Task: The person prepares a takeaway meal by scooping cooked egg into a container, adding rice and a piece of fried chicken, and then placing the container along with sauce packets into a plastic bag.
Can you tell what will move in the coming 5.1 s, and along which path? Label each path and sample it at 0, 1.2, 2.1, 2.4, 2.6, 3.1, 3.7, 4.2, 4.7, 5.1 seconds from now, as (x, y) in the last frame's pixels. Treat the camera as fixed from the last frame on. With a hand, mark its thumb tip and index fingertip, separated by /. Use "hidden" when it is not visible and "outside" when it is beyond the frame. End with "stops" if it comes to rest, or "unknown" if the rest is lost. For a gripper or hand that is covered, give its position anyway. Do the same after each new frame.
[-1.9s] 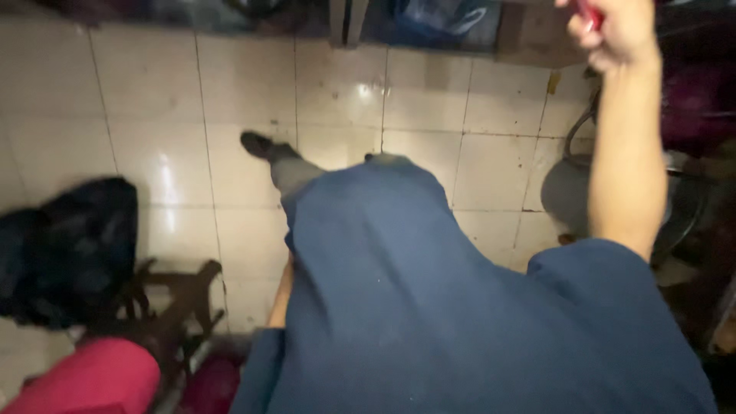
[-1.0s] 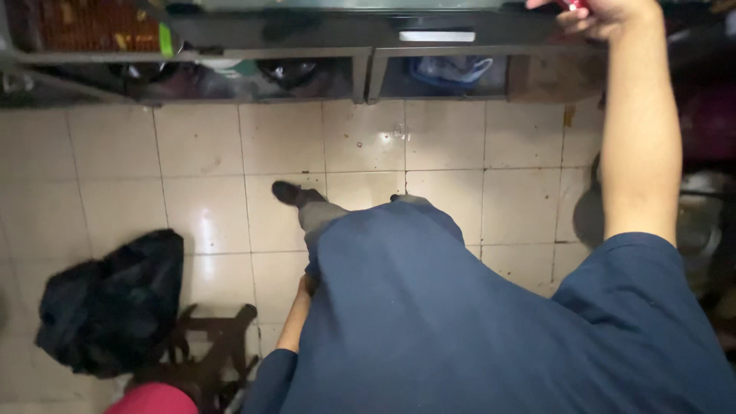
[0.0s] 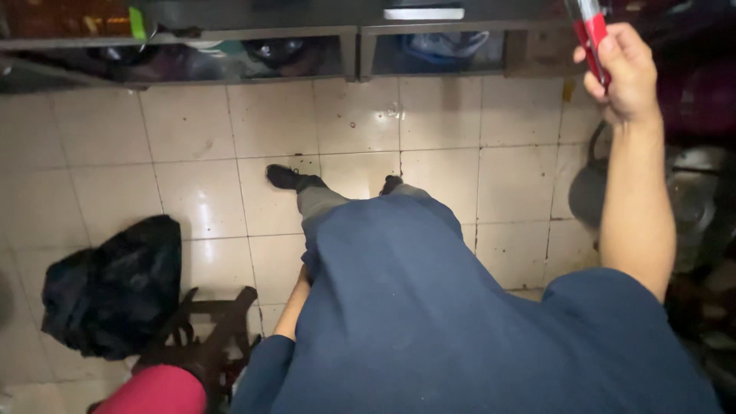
metal tongs with red handle: (590, 17) (127, 120) outside outside outside outside outside outside outside outside
piece of fried chicken: hidden (105, 72) outside outside outside outside outside outside outside outside
left hand: (327, 245)/(325, 250) (221, 263)/(216, 267) outside outside outside outside outside outside outside outside
right hand: (606, 36)/(596, 46) (181, 144)/(186, 149) outside outside outside outside outside outside outside (14, 66)/(24, 59)

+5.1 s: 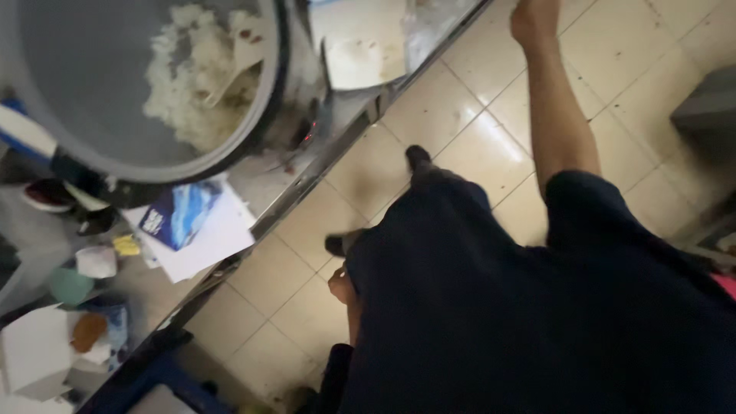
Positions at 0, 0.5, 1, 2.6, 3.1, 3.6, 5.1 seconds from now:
metal tongs with red handle: (499, 62) outside hidden hidden hidden hidden hidden
blue and white takeaway box: (75, 343) hidden hidden (60, 347) (33, 359) (67, 343) hidden
left hand: (334, 265)/(335, 263) (372, 256)/(377, 267) (359, 313)/(364, 309) (59, 384)/(59, 381) (17, 391)/(25, 388) (65, 384)/(65, 380) (270, 354)/(272, 378)
right hand: (532, 10)/(527, 3) outside (246, 227)/(241, 230) unknown

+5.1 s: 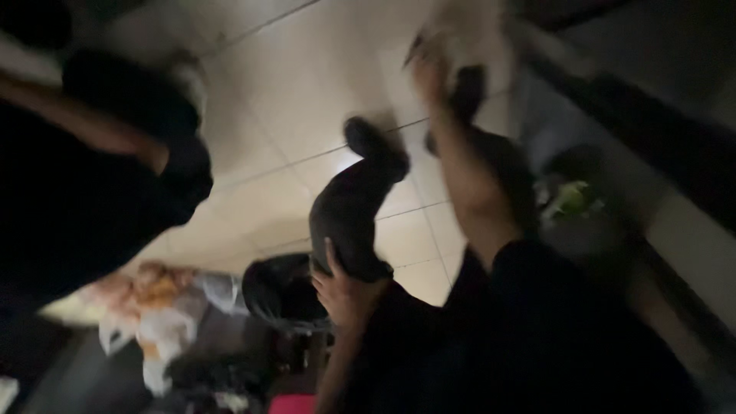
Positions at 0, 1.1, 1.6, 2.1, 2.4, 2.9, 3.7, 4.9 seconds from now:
left hand: (387, 276)/(324, 241) outside outside outside outside outside outside outside
right hand: (444, 17)/(453, 13) outside outside outside outside outside outside outside

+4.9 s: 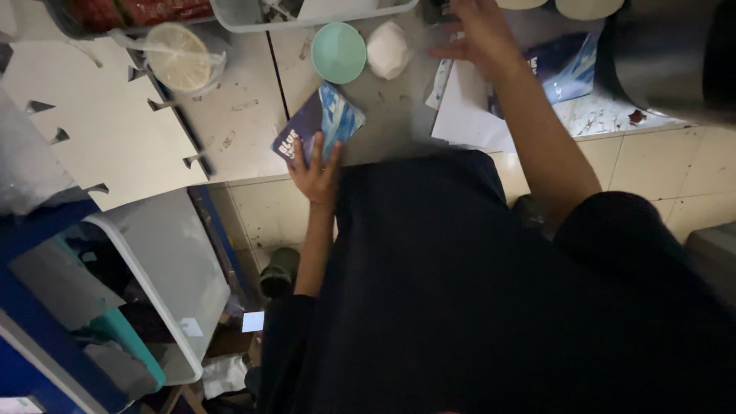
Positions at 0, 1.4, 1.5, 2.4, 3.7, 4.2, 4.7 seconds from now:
blue and white takeaway box: (319, 127) (310, 132) (305, 135) (307, 125) stops
clear plastic bag: hidden hidden hidden hidden (7, 181) outside (73, 152)
left hand: (335, 152)/(338, 142) (329, 150)/(323, 141) (330, 151)/(323, 141) (90, 184)/(69, 199) (37, 195)/(25, 186) (42, 166)/(37, 159) (37, 211)/(50, 214)
right hand: outside (327, 146)/(329, 147) (331, 147)/(331, 147) (248, 177)/(260, 168) (28, 188)/(30, 185) outside (153, 163)/(145, 127)

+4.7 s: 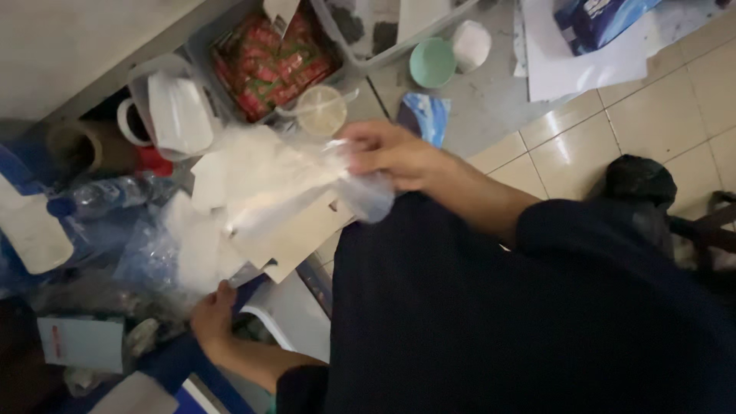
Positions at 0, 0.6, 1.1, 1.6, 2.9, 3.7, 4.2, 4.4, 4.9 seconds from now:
clear plastic bag: (297, 178) (458, 68) outside outside outside (520, 17) (545, 24) (553, 10) (521, 44)
left hand: (231, 288)/(237, 291) (428, 104)/(418, 100) (471, 63)/(463, 39) (537, 46)/(518, 21) (507, 44)/(490, 45) (499, 58)/(494, 58) (416, 111)/(428, 143) (426, 104)/(427, 107) (451, 117)/(452, 99)
right hand: (354, 165)/(338, 144) (495, 75)/(505, 66) outside outside outside (557, 18)/outside outside outside outside

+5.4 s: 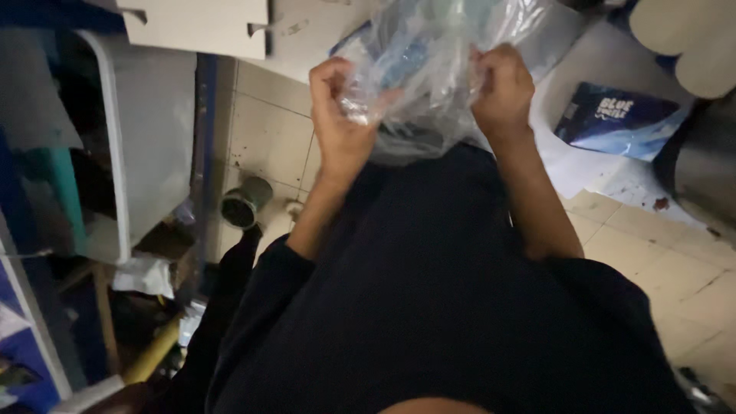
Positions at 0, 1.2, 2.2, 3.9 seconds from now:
clear plastic bag: (416, 80) (156, 56) (171, 109) (232, 18)
left hand: (387, 102)/(350, 78) (158, 117)/(118, 91) (134, 122)/(127, 106) (187, 27)/(189, 33)
right hand: (484, 66)/(483, 64) (218, 8)/outside (228, 123)/(165, 86) (257, 34)/outside

